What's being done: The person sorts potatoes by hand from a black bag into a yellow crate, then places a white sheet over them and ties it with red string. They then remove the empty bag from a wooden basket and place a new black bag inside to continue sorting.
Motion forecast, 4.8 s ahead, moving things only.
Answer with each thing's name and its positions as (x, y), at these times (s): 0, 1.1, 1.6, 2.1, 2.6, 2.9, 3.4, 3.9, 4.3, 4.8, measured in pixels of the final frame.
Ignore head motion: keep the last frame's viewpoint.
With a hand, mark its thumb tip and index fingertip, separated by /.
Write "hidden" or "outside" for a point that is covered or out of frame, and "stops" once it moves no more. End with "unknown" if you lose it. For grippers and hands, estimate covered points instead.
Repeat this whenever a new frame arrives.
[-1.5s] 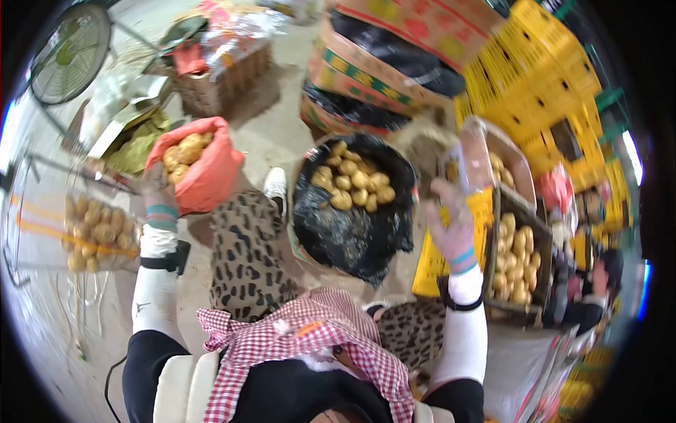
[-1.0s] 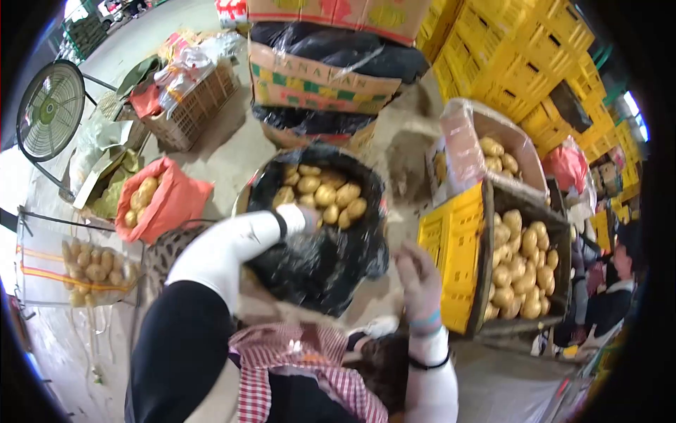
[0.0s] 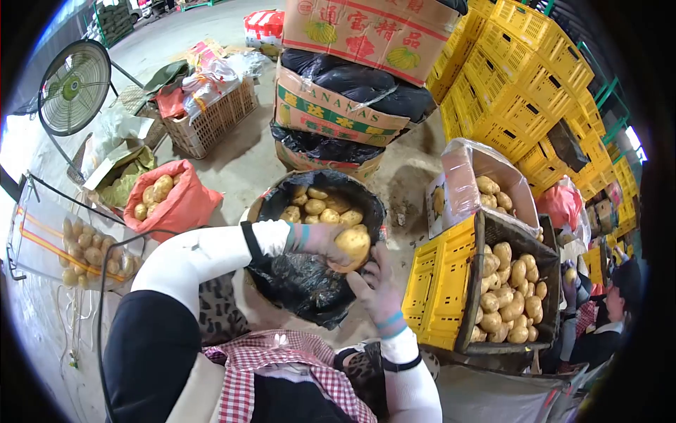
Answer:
round blemished potato: (351, 247) (346, 261) (348, 262) (84, 153) hidden hidden hidden hidden hidden hidden
round yellow potato: (290, 240) (290, 240) (290, 240) (290, 240) (290, 240) (290, 240) (289, 238) (359, 273) (356, 265) (355, 263)
left hand: (351, 264)/(353, 241) (344, 286)/(353, 235) (347, 258)/(348, 241) (81, 169)/(86, 153) (121, 147)/(134, 135) (319, 250)/(314, 237) (294, 250)/(293, 247) (344, 294)/(368, 245) (350, 284)/(363, 250) (340, 254)/(346, 246)
right hand: (354, 274)/(376, 248) (375, 251)/(357, 255) (378, 254)/(364, 253) (372, 249)/(370, 244) (375, 256)/(381, 245) (398, 264)/(404, 253) (411, 282)/(413, 267) (356, 282)/(363, 255) (351, 272)/(361, 250) (345, 286)/(364, 247)

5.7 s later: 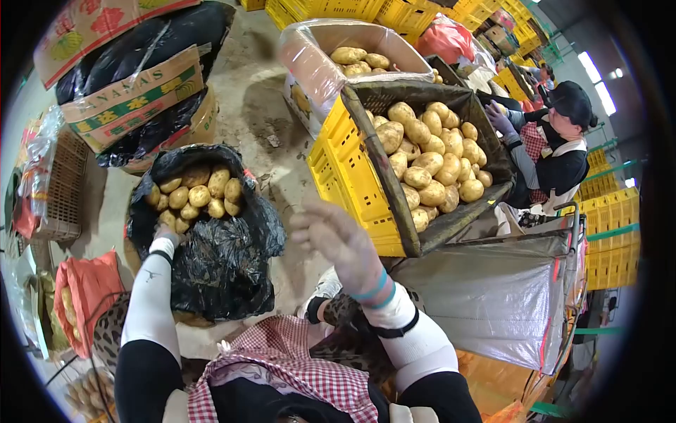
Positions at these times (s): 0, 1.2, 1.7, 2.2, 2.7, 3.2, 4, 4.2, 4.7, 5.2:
large oblong potato: (167, 221) (212, 266) (208, 268) (208, 258) (206, 258) (218, 264) hidden hidden hidden hidden
left hand: (184, 238)/(161, 221) (215, 289)/(198, 231) (189, 254)/(208, 241) (220, 286)/(192, 225) (200, 278)/(199, 227) (221, 283)/(204, 232) unknown
right hand: (315, 228)/(308, 200) (234, 266)/(223, 233) (226, 278)/(222, 234) (231, 277)/(230, 219) (248, 239)/(242, 211) (246, 248)/(233, 240) (280, 197)/(271, 194) (286, 191)/(282, 187) (285, 208)/(276, 198) (343, 223)/(326, 217)

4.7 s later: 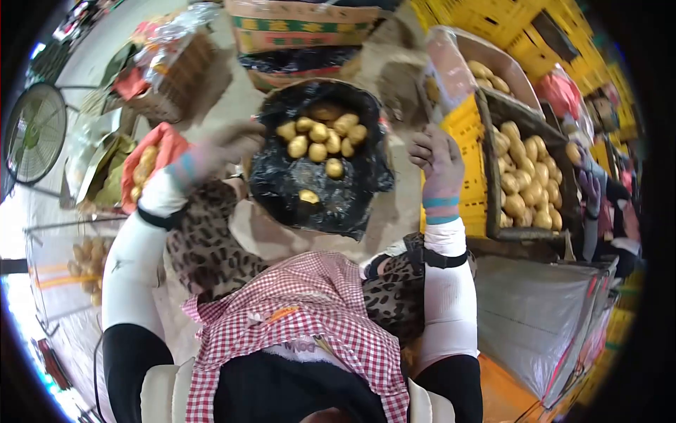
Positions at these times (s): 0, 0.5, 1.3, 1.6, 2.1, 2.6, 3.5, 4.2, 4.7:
small yellow potato: (334, 167) (327, 166) (367, 154) (370, 154) (534, 185) hidden hidden hidden hidden
small oval potato: (308, 197) (308, 197) (308, 197) (308, 197) (308, 197) (358, 177) (393, 151) hidden hidden
smooth oval potato: hidden hidden hidden hidden hidden hidden hidden (318, 131) (370, 165)
left hand: (249, 155)/(262, 130) (332, 182)/(334, 165) (353, 134)/(360, 136) (347, 132)/(374, 155) (317, 180)/(315, 172) (357, 190)/(357, 174) (363, 154)/(363, 145) (326, 137)/(318, 122) (360, 167)/(365, 141)
right hand: (439, 133)/(429, 128) (466, 167)/(451, 163) (365, 161)/(373, 141) (370, 162)/(387, 123) (520, 191)/(526, 186) (425, 183)/(429, 164) (414, 142)/(384, 145) (468, 166)/(454, 163) (365, 186)/(380, 132)

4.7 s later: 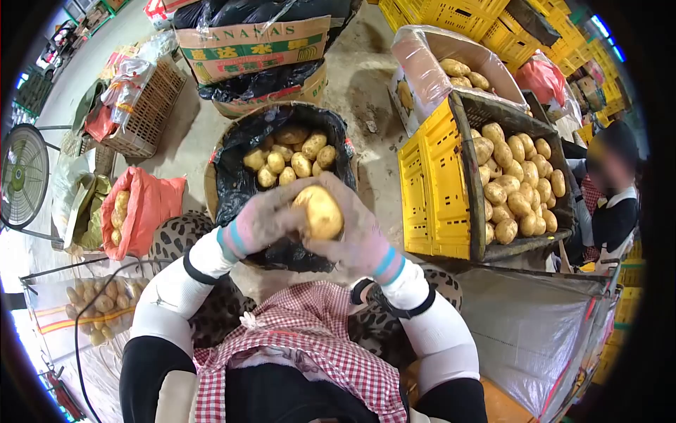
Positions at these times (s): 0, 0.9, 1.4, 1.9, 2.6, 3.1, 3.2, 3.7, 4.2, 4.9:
smooth oval potato: (318, 213) (347, 217) (480, 184) hidden hidden hidden hidden hidden hidden hidden
lumpy yellow potato: (255, 160) (255, 160) (255, 160) (257, 157) (289, 164) (319, 195) (313, 198) (20, 275) hidden hidden
round yellow potato: hidden hidden hidden hidden hidden hidden hidden (285, 181) (285, 181) (301, 170)
left hand: (306, 217)/(313, 182) (335, 236)/(339, 206) (337, 224)/(340, 206) (270, 186)/(266, 162) (294, 161)/(289, 157) (302, 208)/(303, 168) (310, 214)/(308, 172) unknown
right hand: (313, 238)/(324, 174) (348, 245)/(354, 187) (479, 199)/(481, 177) (435, 203)/(426, 186) (416, 193)/(407, 183) (325, 218)/(332, 180) (320, 218)/(327, 184) (329, 178)/(328, 170) (346, 180)/(345, 165) (413, 205)/(411, 188)

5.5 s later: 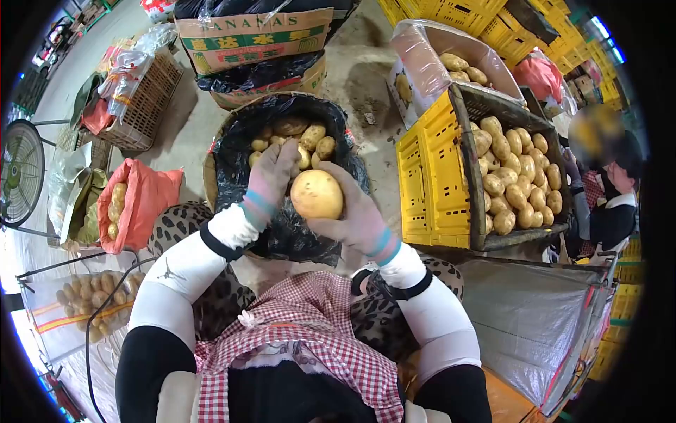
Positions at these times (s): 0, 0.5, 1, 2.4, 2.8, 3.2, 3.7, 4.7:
round yellow potato: (317, 196) (339, 179) (509, 143) hidden hidden hidden hidden hidden
speckled oval potato: hidden (283, 166) (283, 166) (326, 183) (331, 187) (331, 189) (329, 192) (327, 194)
left hand: (303, 160)/(299, 150) (323, 188)/(329, 145) (306, 203)/(305, 190) (323, 191)/(322, 155) (323, 200)/(322, 153) (305, 160)/(337, 178) (309, 161)/(347, 184) (336, 216)/(340, 167)
right hand: (316, 219)/(325, 162) (365, 168)/(336, 177) (498, 170)/(485, 152) (337, 189)/(339, 157) (341, 175)/(330, 170) (350, 178)/(345, 163) (368, 183)/(367, 176) (366, 183)/(362, 199)

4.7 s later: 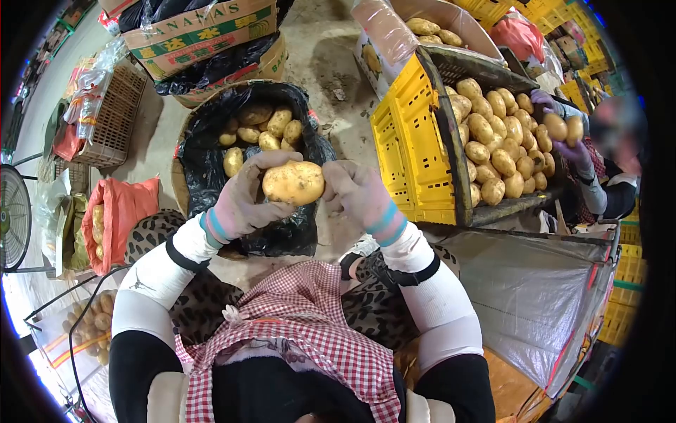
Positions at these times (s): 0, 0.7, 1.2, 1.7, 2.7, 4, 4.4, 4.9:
speckled oval potato: (294, 183) (469, 92) hidden hidden hidden hidden hidden hidden
large oval potato: (232, 162) (232, 162) (246, 159) (267, 189) (291, 162) (498, 170) (488, 172) (488, 172)
left hand: (292, 212)/(289, 158) (283, 201)/(287, 181) (253, 156)/(243, 152) (265, 224)/(264, 157) (246, 157)/(256, 144) (316, 153)/(322, 148) (235, 128)/(228, 125) (277, 138)/(252, 140)
right hand: (322, 170)/(322, 188) (483, 127)/(468, 106) (367, 162)/(365, 137) (279, 196)/(280, 144) (322, 140)/(289, 150) (493, 167)/(513, 165) (430, 158)/(443, 133) (398, 164)/(404, 136)

